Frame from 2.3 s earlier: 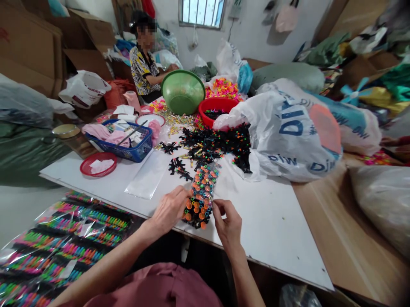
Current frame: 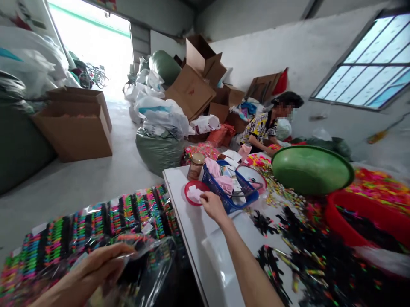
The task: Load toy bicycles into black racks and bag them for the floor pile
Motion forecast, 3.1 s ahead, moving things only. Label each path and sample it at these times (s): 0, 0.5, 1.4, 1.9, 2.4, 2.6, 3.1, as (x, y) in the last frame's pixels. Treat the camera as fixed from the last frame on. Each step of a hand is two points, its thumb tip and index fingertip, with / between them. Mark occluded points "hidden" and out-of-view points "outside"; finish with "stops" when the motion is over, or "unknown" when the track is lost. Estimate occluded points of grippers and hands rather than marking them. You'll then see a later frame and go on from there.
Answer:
clear plastic bag of black toy guns: hidden hidden (153, 241) (145, 264) (84, 304) outside outside
right hand: (203, 199)/(200, 199) (200, 192)/(197, 191) (177, 214)/(177, 210) (163, 234)/(160, 223) outside outside outside

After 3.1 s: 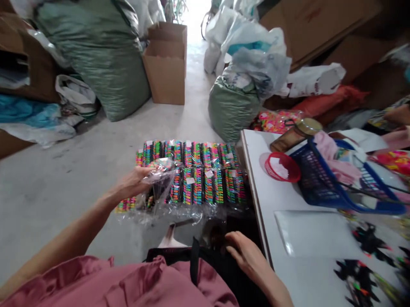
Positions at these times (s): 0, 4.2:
left hand: (160, 178)/(159, 182) outside

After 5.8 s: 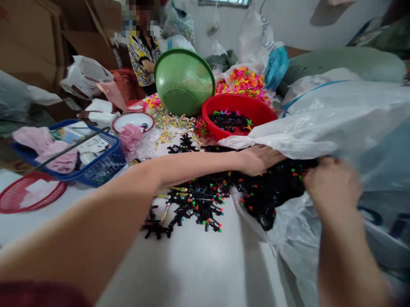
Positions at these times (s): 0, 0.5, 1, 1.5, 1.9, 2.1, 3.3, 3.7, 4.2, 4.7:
large white sack with blue lettering: (343, 162) (404, 170) (404, 170) (386, 163) (393, 160) (393, 160) (364, 136) outside stops
heap of black toy guns: (215, 188) (188, 194) (252, 185) (253, 175) (236, 171) (239, 173) (254, 171) stops
black toy gun with colored tips: hidden hidden hidden hidden hidden hidden (207, 191) (203, 214) (229, 236) (229, 236)
left hand: (248, 170)/(256, 163) (202, 189)/(206, 168) (272, 178)/(279, 162) (232, 157)/(234, 158) (230, 158)/(220, 151) (231, 162)/(224, 157) (193, 146)/(195, 146) (189, 159)/(189, 147) (176, 165)/(184, 157) (176, 157)/(179, 151)
right hand: (298, 166)/(299, 158) (190, 215)/(197, 190) (255, 196)/(252, 176) (303, 169)/(311, 153) (220, 199)/(216, 184) (223, 193)/(220, 184) (304, 174)/(292, 163) (205, 203)/(195, 183) (280, 179)/(268, 173) (207, 160)/(205, 159)

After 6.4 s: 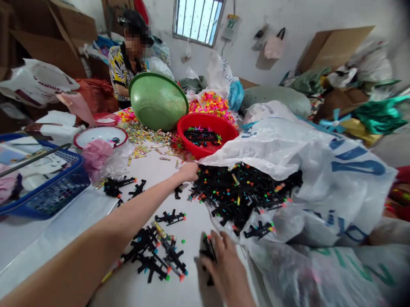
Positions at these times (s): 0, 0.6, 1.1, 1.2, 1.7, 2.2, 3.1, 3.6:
black toy gun with candy tube: (170, 250) (170, 250) (170, 250) (170, 250) (165, 246) (168, 239) hidden hidden
black toy gun with candy tube: (135, 252) (135, 252) (135, 252) (135, 252) (135, 252) (135, 252) (135, 252) (156, 279)
left hand: (198, 178)/(201, 174) (214, 173)/(215, 173) (169, 190)/(177, 191) (172, 189)/(178, 190) (143, 189)/(156, 174) (162, 227)/(162, 207) (191, 202)/(187, 188) (174, 204)/(180, 204)
right hand: (214, 250)/(213, 230) (248, 188)/(253, 176) (186, 195)/(181, 194) (211, 193)/(202, 190) (154, 277)/(163, 232) (163, 261)/(167, 234) (192, 232)/(185, 219) (154, 279)/(151, 280)

